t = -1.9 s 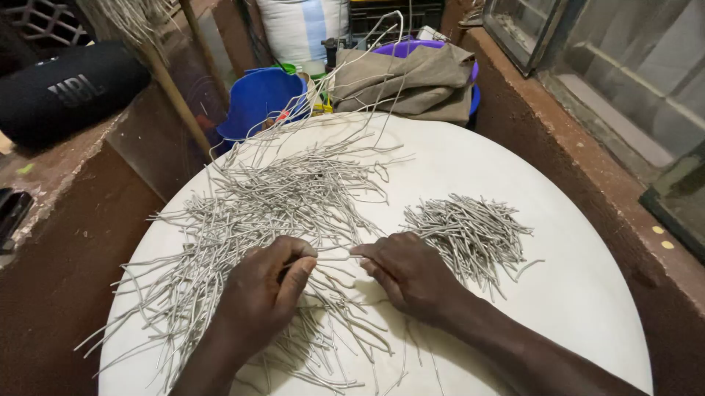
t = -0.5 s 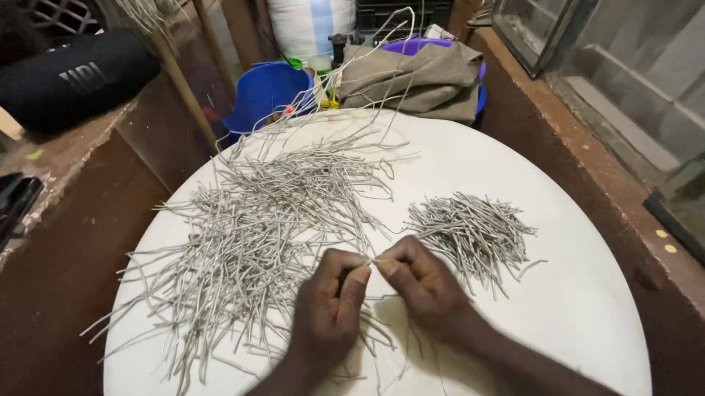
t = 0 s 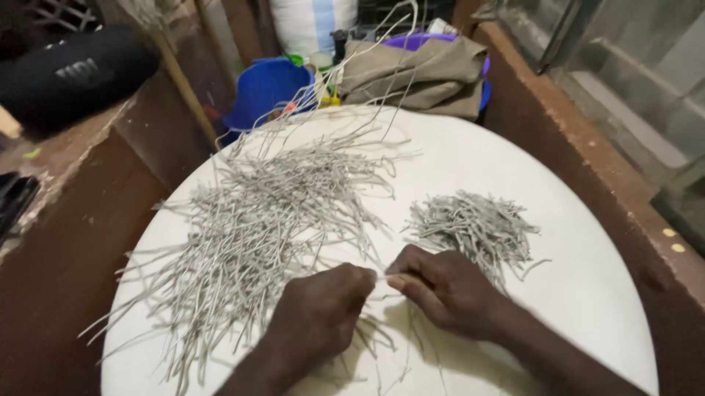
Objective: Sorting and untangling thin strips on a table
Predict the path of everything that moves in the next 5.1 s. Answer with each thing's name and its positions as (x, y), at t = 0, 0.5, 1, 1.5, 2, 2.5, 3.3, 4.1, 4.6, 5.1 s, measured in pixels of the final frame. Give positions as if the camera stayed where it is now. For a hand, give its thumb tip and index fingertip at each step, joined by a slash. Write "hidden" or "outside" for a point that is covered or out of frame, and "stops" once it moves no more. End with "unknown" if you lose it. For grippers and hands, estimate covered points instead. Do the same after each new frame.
thin grey wire strip: (381, 277) (379, 288) (381, 301) (377, 296) (368, 261) (390, 244) (427, 246) (470, 197) hidden hidden
left hand: (357, 296)/(371, 291) (360, 299)/(360, 297) (362, 319)/(357, 320) (360, 315)/(357, 310) (362, 269)/(365, 269) (343, 258)/(351, 251) (368, 265)/(388, 247) (397, 293)/(408, 290) (279, 182)/(268, 159) (267, 200)/(271, 209)
right hand: (395, 282)/(396, 283) (391, 294)/(399, 289) (393, 309)/(401, 307) (393, 299)/(397, 292) (377, 269)/(376, 280) (402, 251)/(390, 258) (427, 223)/(424, 232) (474, 204)/(476, 197) (470, 184)/(471, 180) (438, 208)/(434, 201)

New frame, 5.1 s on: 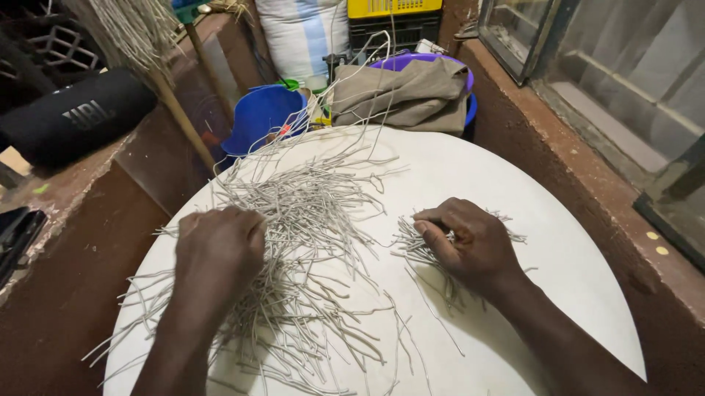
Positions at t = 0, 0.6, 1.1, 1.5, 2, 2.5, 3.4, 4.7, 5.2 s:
left hand: (258, 224)/(263, 232) (247, 270)/(246, 290) (226, 268)/(211, 294) (248, 265)/(252, 235) (276, 269)/(278, 289) (271, 261)/(274, 264) (356, 293)/(356, 250) (351, 291)/(351, 248) (342, 291)/(340, 254)
right hand: (419, 223)/(415, 217) (356, 302)/(345, 275) (350, 302)/(345, 271) (352, 293)/(341, 286) (368, 284)/(358, 233) (363, 294)/(350, 289) (368, 268)/(360, 271) (367, 269)/(357, 269) (385, 267)/(378, 265)

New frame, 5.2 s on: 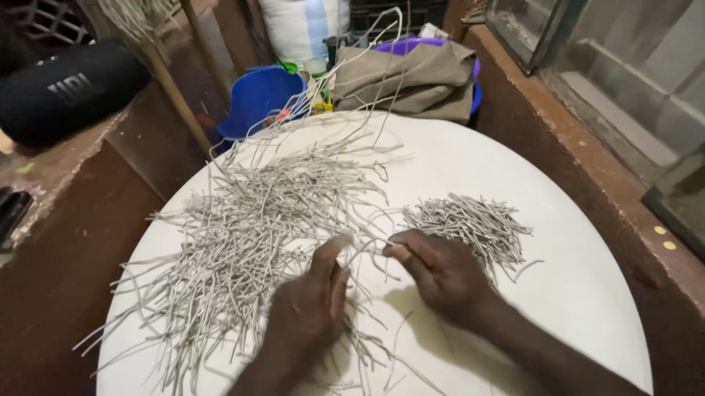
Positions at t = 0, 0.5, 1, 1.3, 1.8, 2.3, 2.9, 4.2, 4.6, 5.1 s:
thin grey wire strip: (369, 241) (363, 279) (364, 275) (375, 246) (469, 196) hidden hidden hidden hidden hidden
left hand: (349, 277)/(348, 239) (307, 295)/(345, 267) (304, 298)/(347, 265) (373, 282)/(377, 244) (359, 279)/(364, 267) (344, 275)/(363, 265) (353, 268)/(354, 280) (347, 271)/(359, 263) (347, 290)/(367, 273) (354, 271)/(359, 253)
right hand: (395, 253)/(386, 251) (391, 288)/(374, 277) (392, 288)/(376, 279) (387, 263)/(373, 268) (462, 201)/(468, 186) (395, 272)/(385, 271) (386, 261)/(389, 288) (375, 268)/(373, 300) (386, 281)/(422, 309) (375, 264)/(376, 294)

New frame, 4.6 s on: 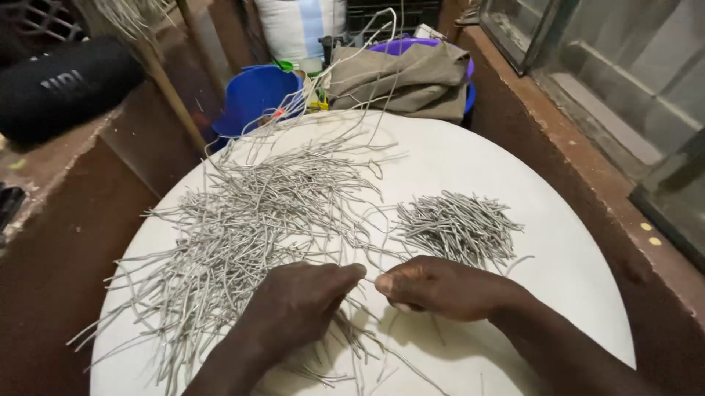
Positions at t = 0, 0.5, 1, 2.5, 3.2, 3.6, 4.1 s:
thin grey wire strip: (369, 280) (360, 258) (364, 268) (368, 294) (371, 298) (358, 261) (366, 299)
left hand: (342, 290)/(362, 273) (349, 271)/(355, 254) (350, 274)/(358, 267) (339, 307)/(342, 307) (351, 318)/(348, 316) (345, 268)/(348, 263) (348, 306)/(355, 296)
right hand: (380, 281)/(415, 309) (369, 264)/(370, 295) (376, 269)/(400, 295) (375, 295)/(421, 303) (377, 294)/(409, 321) (363, 269)/(378, 299) (374, 307)/(412, 315)

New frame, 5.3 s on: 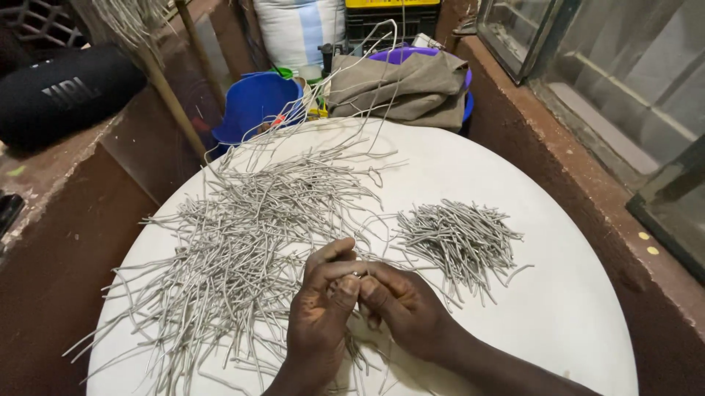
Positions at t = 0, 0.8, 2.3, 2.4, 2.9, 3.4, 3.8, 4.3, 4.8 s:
large pile of long grey wires: (245, 236) (245, 236) (245, 236) (245, 236) (243, 240) (236, 260) (217, 271) (220, 264) (241, 264)
thin grey wire strip: (358, 275) (474, 204) hidden hidden hidden hidden hidden hidden hidden
left hand: (353, 283)/(364, 272) (352, 293)/(367, 285) (334, 304)/(346, 289) (329, 301)/(341, 286) (308, 265)/(319, 257) (298, 264)/(307, 259) (302, 263)/(310, 257) (275, 259)/(285, 259) (331, 299)/(340, 299)
right hand: (361, 284)/(333, 272) (469, 210)/(472, 220) (370, 200)/(359, 192) (363, 175)/(364, 174) (370, 180)/(374, 177) (361, 222)/(381, 231) (381, 268)/(379, 276) (362, 316)/(373, 323) (380, 287)/(382, 295)

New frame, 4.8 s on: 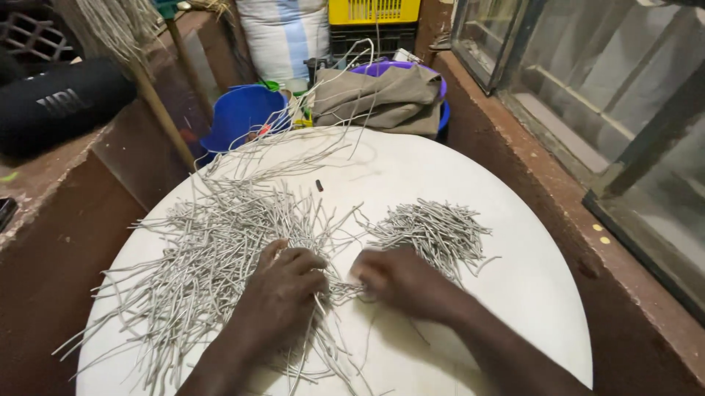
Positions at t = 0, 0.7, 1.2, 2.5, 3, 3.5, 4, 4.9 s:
large pile of long grey wires: (226, 253) (194, 253) (201, 253) stops
small pile of short grey wires: (432, 232) (432, 232) (432, 232) (432, 232) (432, 232) (432, 232) (432, 232) (411, 222)
long bent pale wire strip: hidden (317, 292) (312, 293) (320, 302) (264, 302) (165, 276) (198, 270) (235, 272)
left hand: (313, 294)/(322, 293) (287, 278)/(303, 275) (284, 274)/(300, 273) (294, 287)/(312, 283) (272, 263)/(283, 257) (195, 240)/(202, 210) (217, 243)/(226, 214) (239, 243)/(253, 221)
right hand: (359, 279)/(360, 288) (296, 258)/(312, 260) (327, 235)/(339, 230) (341, 248)/(340, 252) (364, 218)/(351, 206) (297, 298)/(300, 282) (426, 242)/(458, 194) (408, 245)/(457, 200)

